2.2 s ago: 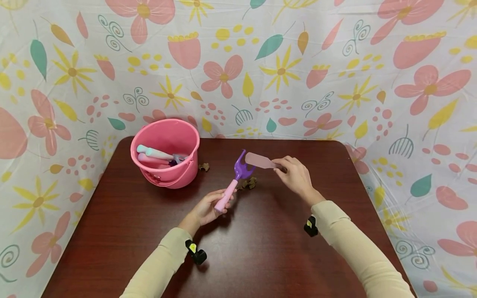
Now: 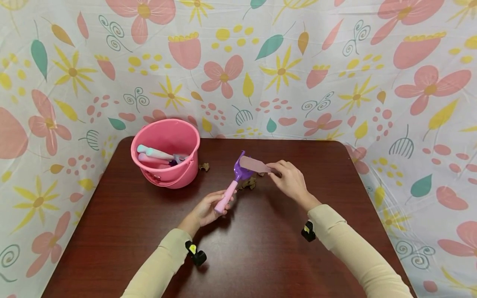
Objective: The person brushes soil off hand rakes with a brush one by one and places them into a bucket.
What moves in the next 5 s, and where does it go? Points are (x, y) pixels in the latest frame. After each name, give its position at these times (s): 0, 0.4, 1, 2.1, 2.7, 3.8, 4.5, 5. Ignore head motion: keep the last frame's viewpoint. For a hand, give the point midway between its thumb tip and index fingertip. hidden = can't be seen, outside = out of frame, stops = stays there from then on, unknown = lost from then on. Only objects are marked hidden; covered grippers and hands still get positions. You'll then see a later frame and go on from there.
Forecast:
purple hand rake with pink handle: (235, 182) (236, 184) (233, 178) (228, 167) (223, 161) (184, 142) (161, 139) (164, 149)
pink brush with white bristles: (262, 167) (268, 165) (279, 161) (279, 165) stops
left hand: (238, 194) (239, 196) (235, 192) (226, 178) (218, 168) (176, 147) (153, 145) (158, 150)
right hand: (276, 170) (282, 168) (293, 165) (295, 168) stops

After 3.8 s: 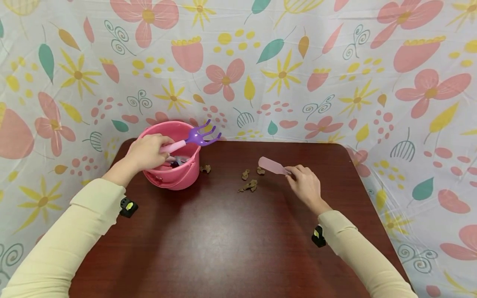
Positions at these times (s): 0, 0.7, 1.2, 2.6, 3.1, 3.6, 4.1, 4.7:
purple hand rake with pink handle: (186, 142) (164, 140) (166, 149) (166, 162) (162, 160) stops
left hand: (178, 149) (155, 146) (160, 152) (164, 156) (168, 147) (184, 150) (198, 152) (209, 154)

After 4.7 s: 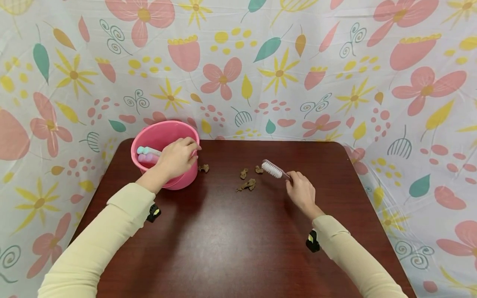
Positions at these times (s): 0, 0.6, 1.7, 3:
pink brush with white bristles: (279, 171) (287, 170) (298, 174) (299, 179)
left hand: (206, 153) (213, 154) (223, 160) (225, 161)
right hand: (295, 178) (299, 177) (310, 181) (311, 187)

